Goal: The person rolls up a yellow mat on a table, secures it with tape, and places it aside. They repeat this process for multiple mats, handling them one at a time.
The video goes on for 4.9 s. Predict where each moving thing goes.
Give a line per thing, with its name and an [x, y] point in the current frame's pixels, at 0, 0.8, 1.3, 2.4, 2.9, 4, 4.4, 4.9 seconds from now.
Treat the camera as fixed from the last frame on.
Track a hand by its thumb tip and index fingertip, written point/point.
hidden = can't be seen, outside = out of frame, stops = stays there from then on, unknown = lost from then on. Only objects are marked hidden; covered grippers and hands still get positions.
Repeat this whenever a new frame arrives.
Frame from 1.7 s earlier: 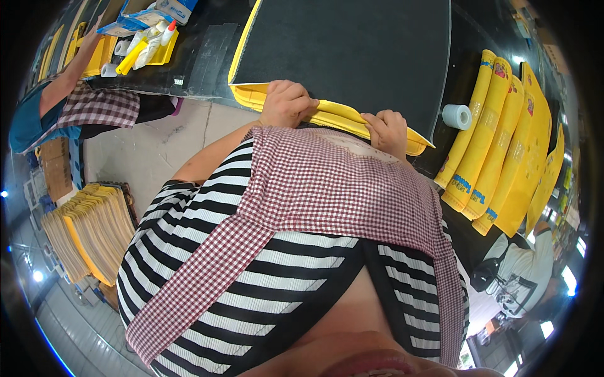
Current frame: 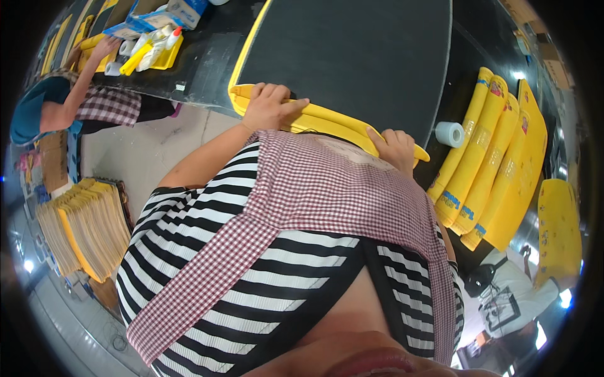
yellow mat with black backing: [344, 64] [349, 62] [348, 62] [351, 56] [356, 50] [353, 29] [369, 4] [374, 1]
left hand: [292, 114]/[306, 101] [294, 97]/[267, 90] [284, 91]/[263, 79] [276, 91]/[281, 82] [280, 88]/[284, 77] [327, 57]/[321, 28] [347, 9]/outside [335, 24]/[338, 7]
right hand: [370, 146]/[371, 128] [389, 134]/[400, 138] [389, 133]/[404, 136] [392, 139]/[402, 135] [396, 132]/[402, 126] [401, 87]/[418, 68] [408, 55]/[414, 45] [395, 50]/[407, 35]

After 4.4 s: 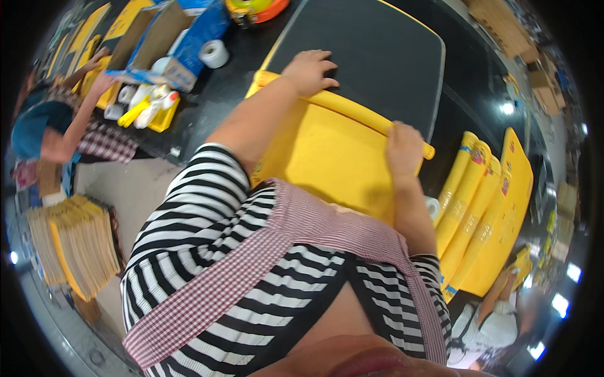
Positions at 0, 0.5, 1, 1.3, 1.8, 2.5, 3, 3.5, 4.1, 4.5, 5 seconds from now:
yellow mat with black backing: [359, 75] [364, 73] [345, 141] [348, 126] [341, 105] [346, 90] [322, 159] [346, 125] [321, 175] [328, 172] [328, 170]
left hand: [336, 82]/[334, 65] [323, 98]/[328, 79] [271, 182]/[283, 160] [295, 156]/[304, 137] [329, 144]/[333, 110] [319, 113]/[320, 91] [302, 182]/[313, 161] [354, 136]/[353, 115] [307, 187]/[321, 162] [314, 184]/[334, 163] [317, 183]/[334, 159]
right hand: [392, 130]/[399, 119] [380, 124]/[393, 108] [334, 211]/[348, 195] [355, 176]/[365, 164] [355, 148]/[369, 125] [374, 136]/[385, 118] [352, 196]/[366, 171] [363, 157]/[376, 136] [336, 195]/[349, 172] [343, 183]/[356, 161] [428, 200]/[426, 191]

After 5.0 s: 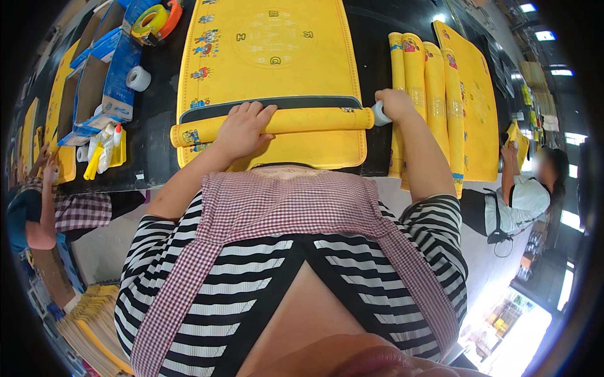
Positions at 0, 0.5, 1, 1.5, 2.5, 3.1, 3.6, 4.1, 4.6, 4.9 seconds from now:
yellow mat with black backing: [274, 119] [272, 118] [269, 116] [269, 125] [270, 125] [269, 121] [269, 120] [263, 91] [260, 64] [263, 55]
roll of clear tape: [381, 113] [327, 93] [293, 98] [288, 154] [276, 148] [274, 138] [272, 138] [279, 88] [271, 51] [284, 29]
left hand: [270, 136]/[274, 107] [273, 132]/[273, 102] [287, 110]/[287, 92] [277, 96]/[272, 95] [271, 110]/[275, 109] [269, 104]/[266, 99] [257, 113]/[260, 110] [261, 110]/[255, 79] [254, 77]/[253, 53] [270, 66]/[263, 49]
right hand: [385, 106]/[379, 100] [314, 86]/[308, 78] [289, 95]/[285, 94] [282, 139]/[292, 92] [276, 144]/[287, 98] [277, 135]/[277, 102] [282, 130]/[281, 102] [271, 97]/[268, 83] [270, 61]/[267, 50] [284, 29]/[280, 29]

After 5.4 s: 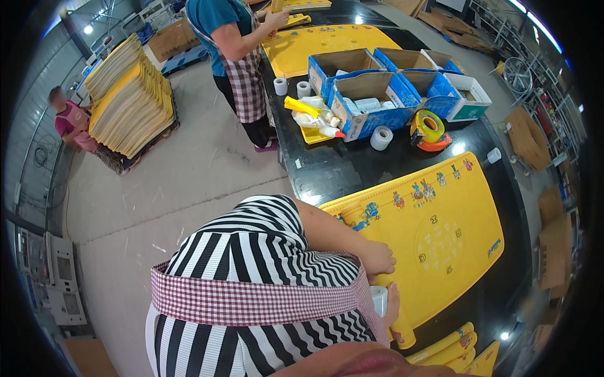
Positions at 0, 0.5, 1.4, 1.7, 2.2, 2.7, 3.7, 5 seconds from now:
yellow mat with black backing: [379, 269] [409, 256] [422, 244] [426, 245] [422, 245] [424, 242] stops
roll of clear tape: [377, 301] [432, 266] [424, 260] [429, 259] [424, 254] [427, 252] stops
left hand: [372, 283]/[383, 269] [404, 268]/[416, 257] [413, 252]/[423, 241] [416, 252]/[430, 240] [356, 236]/[366, 216] unknown
right hand: [373, 296]/[390, 283] [432, 262]/[433, 260] [418, 252]/[424, 254] [421, 250]/[425, 253] [430, 249]/[429, 245] [434, 247]/[431, 243] stops

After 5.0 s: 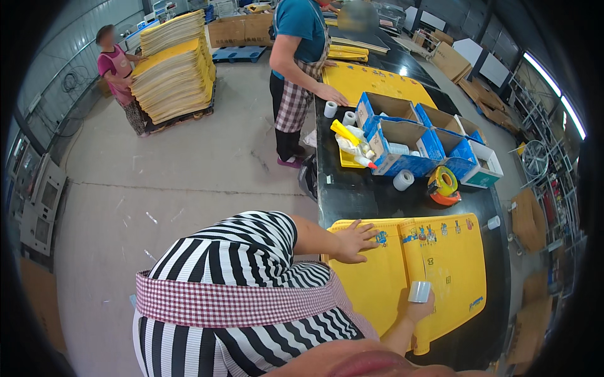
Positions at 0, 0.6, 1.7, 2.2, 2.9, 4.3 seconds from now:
left hand: [365, 259]/[377, 244] [365, 258]/[376, 244] [365, 257]/[377, 243] [354, 246]/[361, 238] [340, 240]/[350, 232] [338, 243]/[347, 229]

